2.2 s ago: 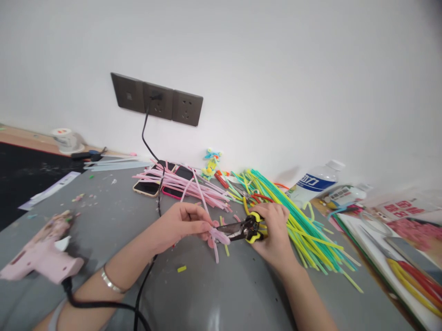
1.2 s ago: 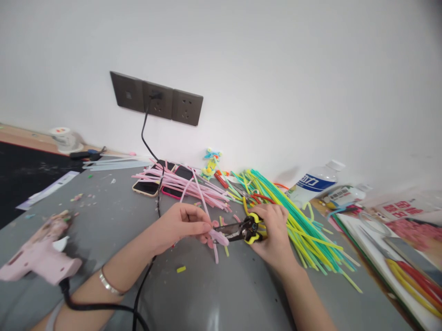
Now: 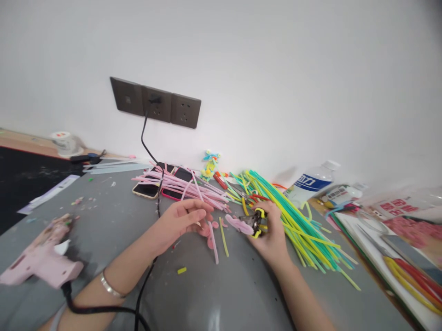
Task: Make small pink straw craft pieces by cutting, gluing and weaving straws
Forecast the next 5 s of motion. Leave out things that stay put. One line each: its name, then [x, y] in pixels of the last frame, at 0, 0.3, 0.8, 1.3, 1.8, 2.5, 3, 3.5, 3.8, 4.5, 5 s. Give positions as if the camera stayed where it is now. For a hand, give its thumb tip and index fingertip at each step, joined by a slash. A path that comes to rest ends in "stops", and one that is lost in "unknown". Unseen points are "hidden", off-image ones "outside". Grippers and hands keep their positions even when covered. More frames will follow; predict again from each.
yellow and black pliers: [258, 223] [252, 226] [244, 229] [243, 229] [243, 228] [244, 227] [245, 224] [255, 217] [261, 218] [245, 223] [244, 225]
small pink woven craft piece: [239, 224] [235, 235] [219, 240] [218, 240] [217, 236] [210, 233] [214, 224] [236, 207] [242, 205] [213, 221] [213, 225]
left hand: [211, 212]/[212, 212] [210, 214]/[209, 214] [212, 225]/[209, 232] [213, 226]/[207, 235] [209, 214]/[204, 236] [206, 209]/[193, 231] [206, 202]/[190, 223] [203, 200]/[189, 218] [203, 199]/[189, 218] [205, 201]/[192, 221] [210, 209]/[204, 226]
right hand: [248, 221]/[251, 213] [243, 222]/[247, 216] [240, 224]/[241, 220] [238, 222]/[241, 220] [240, 222]/[242, 219] [242, 224]/[241, 219] [244, 222]/[244, 216] [247, 216]/[253, 208] [251, 216]/[258, 209] [246, 223]/[245, 215] [245, 224]/[243, 217]

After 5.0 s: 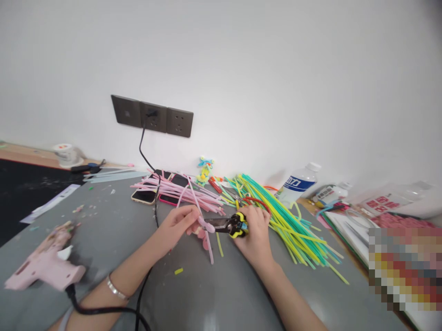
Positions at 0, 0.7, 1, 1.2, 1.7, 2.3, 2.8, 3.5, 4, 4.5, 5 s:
small pink woven craft piece: [207, 226] [208, 227] [209, 225] [209, 227] [208, 232] [207, 229] [185, 201] [185, 224] stops
left hand: [203, 210]/[199, 227] [207, 215]/[198, 224] [206, 216]/[198, 225] [208, 217]/[199, 227] [208, 221]/[198, 229] [204, 217]/[196, 227] [183, 196]/[178, 207] [181, 219]/[181, 224] [183, 202]/[185, 204] [188, 203]/[194, 207] [192, 212]/[194, 212]
right hand: [238, 225]/[235, 218] [238, 225]/[236, 217] [236, 225]/[235, 215] [235, 225]/[233, 217] [237, 226]/[234, 219] [235, 226]/[236, 214] [237, 223]/[241, 208] [235, 227]/[235, 208] stops

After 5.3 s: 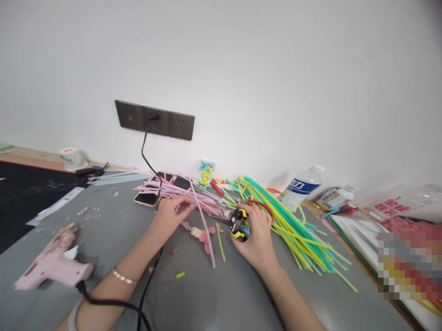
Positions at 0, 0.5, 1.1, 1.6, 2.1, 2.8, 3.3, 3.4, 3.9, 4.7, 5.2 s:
yellow and black pliers: [239, 224] [233, 230] [232, 229] [233, 227] [235, 226] [240, 225] [243, 221] [245, 220] [256, 244] [257, 244] [263, 241]
small pink woven craft piece: [186, 225] [186, 225] [186, 225] [186, 225] [186, 225] [186, 225] [186, 225] [186, 225] [186, 225] [176, 204] [203, 219]
left hand: [192, 207]/[195, 206] [202, 217]/[202, 215] [204, 219]/[200, 218] [204, 216]/[196, 218] [202, 215]/[195, 215] [194, 204]/[191, 204] [185, 209]/[192, 207] [179, 205]/[186, 202] [183, 214]/[181, 216] [180, 205]/[182, 208] [194, 216]/[199, 222]
right hand: [235, 228]/[236, 208] [232, 233]/[229, 212] [233, 232]/[230, 211] [233, 227]/[234, 209] [236, 225]/[235, 208] [235, 229]/[237, 207] [238, 227]/[241, 202] [238, 225]/[243, 202] [257, 253]/[255, 228] [250, 246]/[262, 235] [222, 231]/[226, 215]

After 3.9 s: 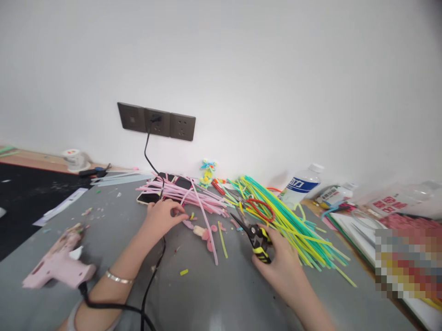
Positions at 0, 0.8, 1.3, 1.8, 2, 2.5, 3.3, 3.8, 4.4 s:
small pink woven craft piece: [188, 223] [179, 203] [206, 217] [215, 227] [217, 229] [216, 230] [217, 233] stops
left hand: [186, 213]/[183, 215] [183, 204]/[184, 207] [197, 215]/[201, 221] [205, 226]/[208, 232] [205, 228]/[208, 235] [206, 229]/[210, 236] [207, 231]/[212, 236] [208, 233]/[213, 236] [210, 238]/[217, 234]
right hand: [259, 251]/[256, 226] [251, 244]/[263, 233] [225, 229]/[228, 214] [211, 232]/[212, 220] [210, 234]/[212, 227] [211, 234]/[216, 231] [216, 239]/[218, 235] stops

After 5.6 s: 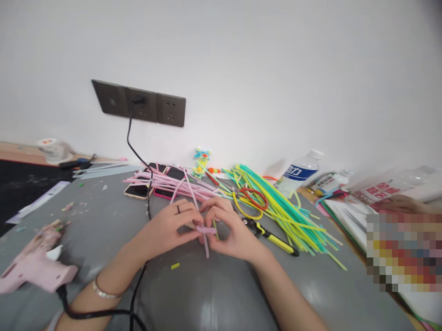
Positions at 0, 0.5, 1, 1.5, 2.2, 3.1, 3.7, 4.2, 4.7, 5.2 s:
small pink woven craft piece: [207, 230] [206, 230] [206, 231] [207, 231] [206, 232] [207, 233] [206, 231] [203, 218] [206, 212] [204, 209]
left hand: [204, 230]/[205, 230] [204, 231]/[206, 230] [204, 230]/[209, 231] [203, 231]/[207, 232] [204, 231]/[208, 233] [205, 232]/[205, 234] [202, 229]/[204, 231] [197, 216]/[195, 219] [195, 214]/[198, 213] [193, 209]/[197, 208]
right hand: [209, 235]/[209, 231] [208, 234]/[208, 231] [208, 235]/[209, 232] [208, 235]/[208, 234] [208, 235]/[207, 233] [210, 236]/[209, 233] [208, 234]/[207, 222] [206, 220]/[207, 217] [211, 209]/[216, 215] [211, 208]/[216, 215]

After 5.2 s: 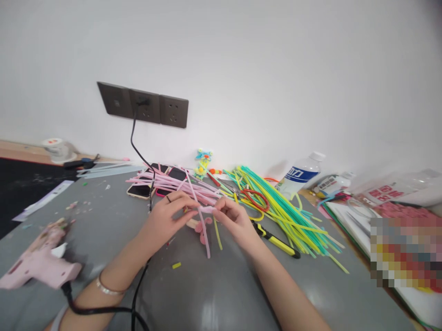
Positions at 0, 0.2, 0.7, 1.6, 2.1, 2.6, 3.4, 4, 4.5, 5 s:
small pink woven craft piece: [207, 210] [216, 199] [200, 213] [185, 223] [181, 240] [181, 240] [181, 240] [181, 240] [182, 234] [188, 221]
bent pink pipe cleaner straw: [181, 185] [181, 185] [181, 185] [181, 185] [181, 185] [179, 191] [224, 200] [231, 204] [232, 204] [230, 215]
left hand: [195, 209]/[199, 208] [192, 205]/[195, 203] [197, 208]/[197, 207] [189, 213]/[186, 220] [185, 216]/[176, 227] [169, 213]/[167, 216] [210, 230]/[201, 236] [186, 213]/[182, 218] [185, 229]/[178, 240] [192, 216]/[192, 219]
right hand: [212, 208]/[217, 216] [221, 200]/[224, 210] [202, 218]/[206, 225] [240, 191]/[236, 204] [220, 204]/[220, 213] [226, 205]/[220, 208] [206, 217]/[205, 217] [216, 204]/[216, 205] [216, 204]/[217, 205] [212, 205]/[206, 210]

